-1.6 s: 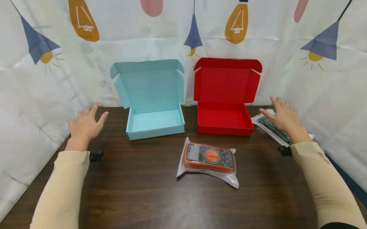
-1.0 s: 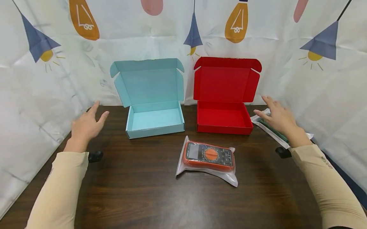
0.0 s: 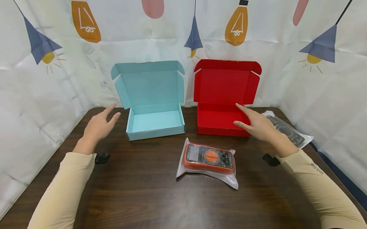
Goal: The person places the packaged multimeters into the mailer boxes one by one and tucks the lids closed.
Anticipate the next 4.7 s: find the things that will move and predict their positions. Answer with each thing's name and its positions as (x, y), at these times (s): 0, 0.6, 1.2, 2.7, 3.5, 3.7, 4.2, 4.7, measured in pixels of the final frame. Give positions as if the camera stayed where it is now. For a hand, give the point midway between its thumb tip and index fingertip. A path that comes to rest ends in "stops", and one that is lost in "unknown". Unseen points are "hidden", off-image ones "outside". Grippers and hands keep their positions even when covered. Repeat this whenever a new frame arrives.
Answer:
orange multimeter in plastic bag: (209, 160) (209, 160) (209, 160) (207, 159) (207, 159) (207, 157) (204, 152) (198, 146)
left hand: (109, 107) (116, 110) (119, 115) (121, 120) stops
right hand: (232, 114) (212, 126) (198, 144) (193, 162) (193, 161) (193, 159) (190, 154) (183, 149)

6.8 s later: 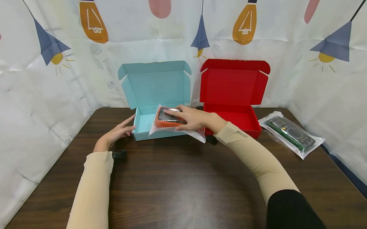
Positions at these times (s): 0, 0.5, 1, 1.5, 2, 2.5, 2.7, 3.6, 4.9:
orange multimeter in plastic bag: (177, 121) (171, 118) (169, 115) (164, 116) (162, 115) (162, 116) (159, 115) (162, 120) (162, 121)
right hand: (164, 121) (159, 119) (156, 116) (150, 116) (148, 115) (147, 117) (144, 117) (148, 123) (159, 122)

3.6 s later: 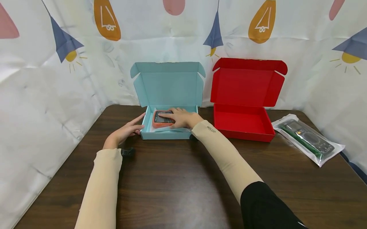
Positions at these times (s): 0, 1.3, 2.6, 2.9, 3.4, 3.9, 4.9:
left hand: (137, 119) (137, 119) (130, 108) (127, 98) (128, 90) (130, 84) (129, 89)
right hand: (158, 122) (169, 121) (201, 98) (203, 93) (196, 91) (192, 87) (190, 93)

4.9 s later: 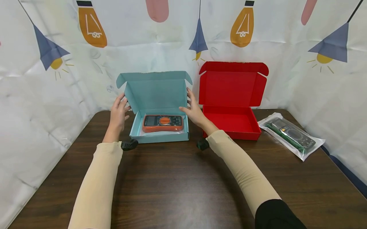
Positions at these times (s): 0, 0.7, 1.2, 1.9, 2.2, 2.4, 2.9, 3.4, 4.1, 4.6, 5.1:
light blue mailer box: (158, 108) (158, 110) (158, 111) (158, 113) (158, 113) (158, 114) (158, 116) stops
left hand: (117, 94) (116, 97) (116, 100) (117, 102) (117, 103) (117, 104) (116, 107) (109, 94) (121, 97) (123, 105) (125, 112)
right hand: (178, 96) (177, 101) (176, 105) (178, 107) (180, 109) (180, 111) (181, 113) (182, 101) (179, 98) (179, 104) (179, 111)

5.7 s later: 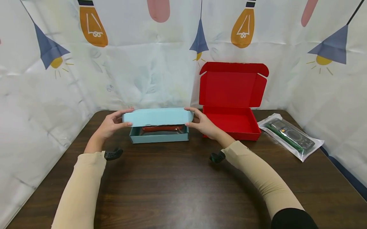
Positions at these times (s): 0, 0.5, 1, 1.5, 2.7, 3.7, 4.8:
left hand: (125, 116) (126, 121) (129, 122) (133, 124) (135, 126) (138, 127) (142, 128)
right hand: (179, 116) (180, 120) (178, 124) (174, 128) (172, 132) (172, 134) (170, 136)

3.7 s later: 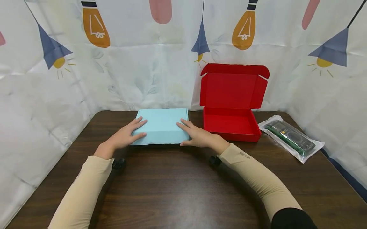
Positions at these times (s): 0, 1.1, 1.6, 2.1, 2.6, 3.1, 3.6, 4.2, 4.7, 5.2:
right hand: (173, 135) (171, 136) (171, 137) (171, 137) (171, 134) (171, 134) (178, 135) (181, 135) (184, 138) (183, 137)

